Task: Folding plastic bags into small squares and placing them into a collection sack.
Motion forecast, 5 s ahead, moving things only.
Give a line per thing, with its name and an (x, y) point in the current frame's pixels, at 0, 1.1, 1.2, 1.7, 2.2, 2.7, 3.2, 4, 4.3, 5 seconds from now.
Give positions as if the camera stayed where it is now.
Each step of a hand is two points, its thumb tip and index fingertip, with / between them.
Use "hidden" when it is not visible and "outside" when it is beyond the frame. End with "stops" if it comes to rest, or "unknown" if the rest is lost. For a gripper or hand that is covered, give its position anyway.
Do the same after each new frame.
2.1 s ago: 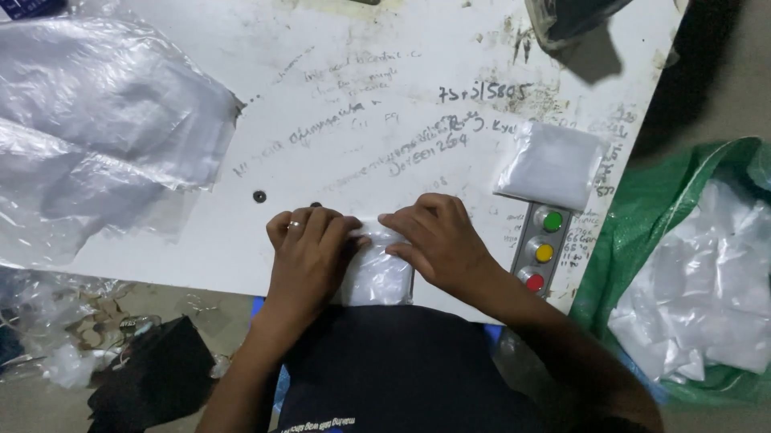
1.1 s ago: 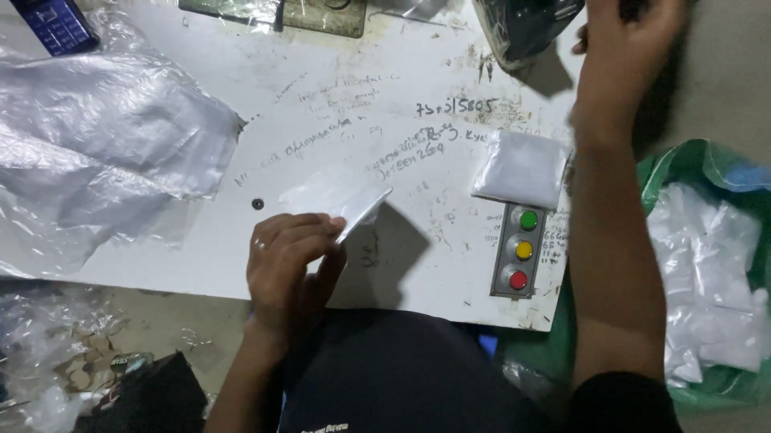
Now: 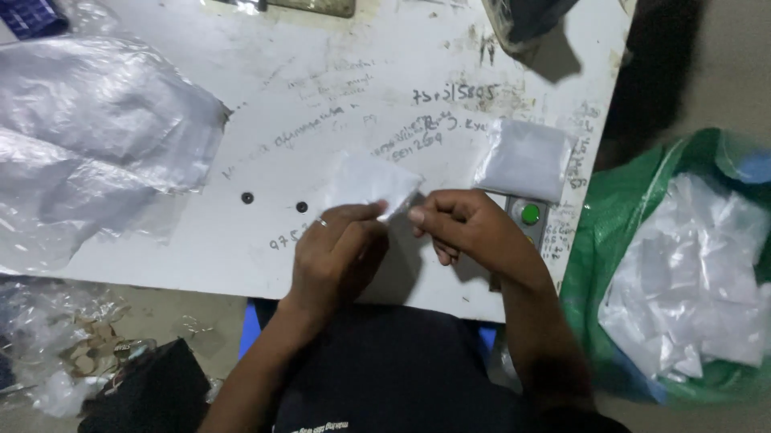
folded plastic bag packet: (371, 190) (525, 143) (587, 144) hidden hidden hidden hidden hidden hidden hidden
folded plastic bag packet: (525, 159) (531, 177) (584, 166) hidden hidden hidden hidden hidden hidden hidden
left hand: (392, 223)/(386, 225) (372, 213)/(368, 202) (373, 214)/(369, 203) (382, 218)/(378, 206) (439, 184)/(438, 145) (369, 141)/(362, 98) (322, 65)/(277, 20) (315, 64)/(253, 9) (303, 58)/(251, 15) outside
right hand: (408, 206)/(418, 233) (532, 170)/(559, 144) (585, 168)/(626, 148) (629, 270)/(655, 262) (440, 147)/(439, 129) (424, 145)/(423, 125) (426, 144)/(422, 132) (429, 142)/(427, 129) (431, 144)/(431, 129) outside

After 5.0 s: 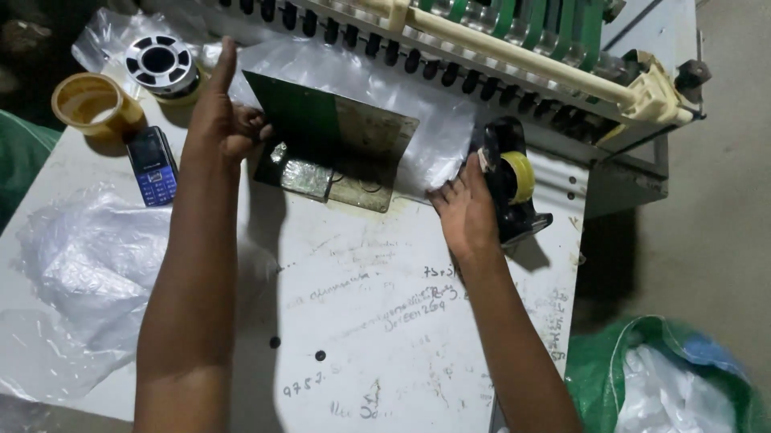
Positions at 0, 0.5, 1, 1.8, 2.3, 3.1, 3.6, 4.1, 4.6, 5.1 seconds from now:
stack of clear plastic bags: (436, 138) (441, 134) (495, 308) outside (406, 430) (443, 398) (437, 405) (434, 405) (428, 413) (404, 405)
stack of clear plastic bags: (279, 63) (208, 33) (383, 339) (367, 302) stops
single clear plastic bag: hidden hidden hidden hidden hidden hidden hidden (242, 267) (235, 283) (350, 405)
left hand: (227, 42)/(242, 81) (231, 44)/(217, 59) (378, 313)/(370, 272) outside (385, 426)/(363, 397) (235, 283)/(222, 286) (217, 261)/(215, 268) (256, 281)/(232, 293) (242, 309)/(237, 313) (338, 376)/(338, 382)
right hand: (472, 158)/(460, 153) (434, 152)/(472, 145) (499, 318)/(525, 304) outside outside/(428, 401) (434, 410)/(444, 370) (427, 413)/(438, 377) (425, 414)/(435, 380) (415, 432)/(424, 392) (399, 424)/(406, 403)

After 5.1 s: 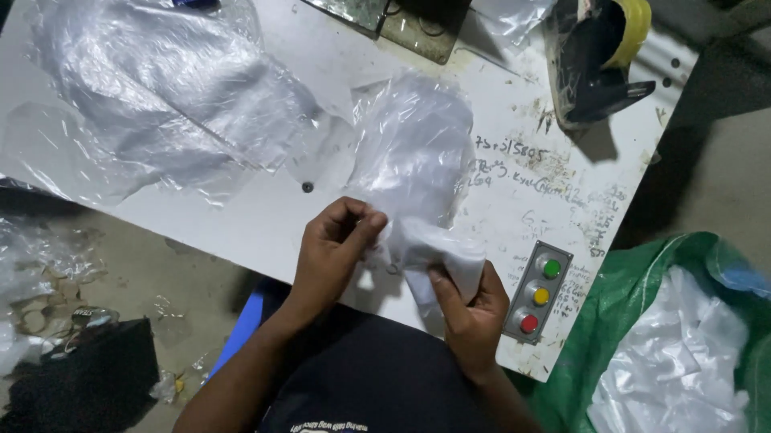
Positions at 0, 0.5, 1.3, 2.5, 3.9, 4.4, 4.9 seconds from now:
stack of clear plastic bags: (441, 259) (463, 262) (455, 247) (467, 312) (553, 228) (531, 225) (537, 225)
single clear plastic bag: (388, 247) (421, 248) (455, 247) (467, 312) (553, 228) (531, 225) (537, 225)
left hand: (379, 216)/(377, 223) (415, 226)/(415, 243) (543, 328)/(516, 322) (473, 289)/(476, 271) (526, 250)/(517, 258) (539, 257)/(519, 264) (542, 263)/(533, 264)
right hand: (435, 274)/(443, 258) (455, 280)/(468, 260) (488, 291)/(485, 298) (477, 307)/(509, 277) (661, 114)/(668, 116) (636, 119)/(634, 147) (555, 259)/(544, 279)

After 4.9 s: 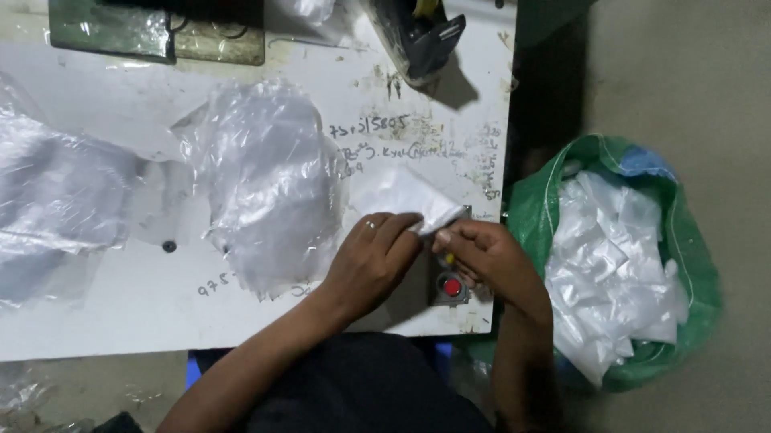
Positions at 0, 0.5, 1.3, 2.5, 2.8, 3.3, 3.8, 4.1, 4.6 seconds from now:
stack of clear plastic bags: (410, 201) (626, 234) hidden hidden hidden hidden hidden hidden hidden
stack of clear plastic bags: (267, 183) (267, 183) (269, 184) (339, 258) (373, 241) (393, 243) (307, 250) (332, 247) (313, 261)
single clear plastic bag: (410, 201) (626, 234) hidden hidden hidden hidden hidden hidden hidden
single clear plastic bag: (161, 202) (161, 202) (161, 202) (161, 202) (161, 202) (239, 212) (236, 271) (214, 275) (270, 249)
left hand: (424, 237)/(413, 242) (335, 253)/(328, 252) (264, 171)/(184, 135) (317, 290)/(302, 260) (277, 266)/(282, 257) (201, 206)/(202, 211) (191, 266)/(199, 269) (134, 275)/(145, 289) (221, 243)/(251, 253)
right hand: (438, 227)/(438, 248) (596, 246)/(614, 253) (270, 225)/(303, 171) (352, 274)/(369, 250) (356, 261)/(365, 231) (379, 258)/(392, 213) (301, 257)/(312, 229) (321, 252)/(335, 221) (313, 275)/(313, 256)

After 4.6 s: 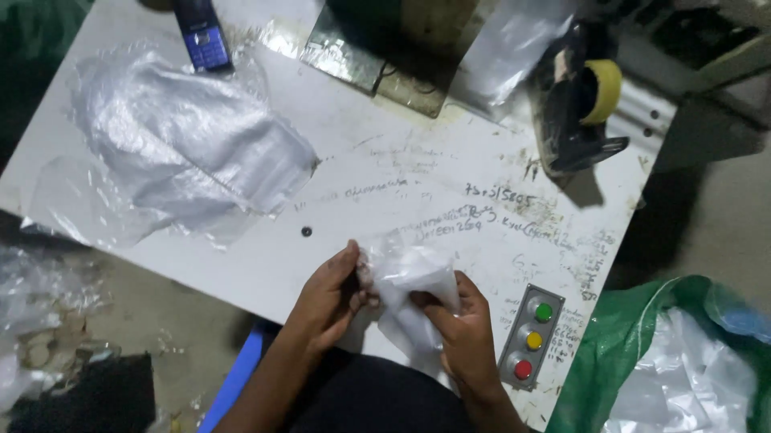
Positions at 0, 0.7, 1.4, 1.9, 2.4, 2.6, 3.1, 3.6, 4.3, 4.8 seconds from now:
stack of clear plastic bags: (419, 289) (410, 277) (428, 238) (429, 248) (410, 316) (409, 294) (400, 309) (401, 314) (400, 252) (414, 270)
single clear plastic bag: (392, 265) (410, 270) (429, 237) (431, 248) (412, 314) (411, 292) (401, 306) (402, 311) (400, 251) (416, 269)
left hand: (359, 244)/(374, 261) (424, 288)/(425, 270) (431, 265)/(431, 250) (418, 238)/(416, 219) (417, 296)/(412, 285) (404, 277)/(403, 272) (401, 288)/(399, 286) (401, 293)/(394, 285) (401, 286)/(393, 293) (429, 301)/(418, 308)
right hand: (416, 301)/(421, 284) (421, 272)/(432, 253) (496, 255)/(490, 245) (453, 241)/(467, 203) (421, 316)/(445, 265) (410, 320)/(421, 280) (417, 304)/(421, 291) (415, 290)/(423, 285) (617, 133)/(621, 153) (597, 195)/(590, 221)

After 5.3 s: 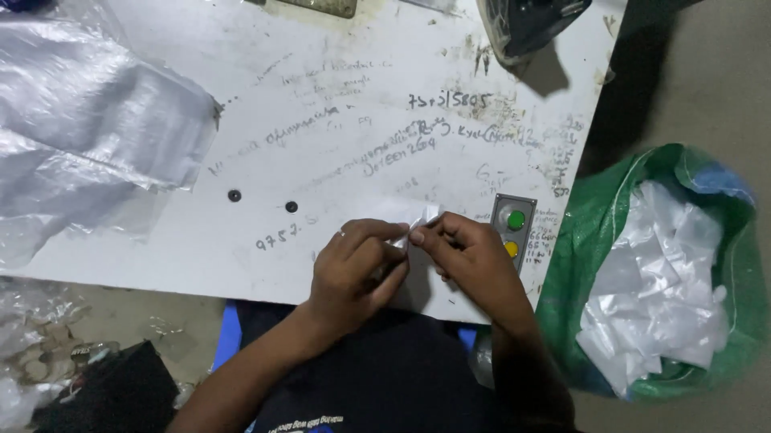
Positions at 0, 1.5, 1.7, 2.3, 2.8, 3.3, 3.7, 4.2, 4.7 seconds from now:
left hand: (405, 248)/(395, 254) (407, 228)/(409, 215) (405, 227)/(407, 216) (367, 109)/(358, 94) (307, 56)/(298, 46) (302, 54)/(294, 45) (271, 30)/(277, 33) outside outside
right hand: (414, 236)/(419, 255) (636, 230)/(624, 237) (591, 203)/(595, 224) (530, 184)/(552, 164) (339, 146)/(335, 140) (344, 147)/(339, 141) (349, 141)/(349, 129) outside outside

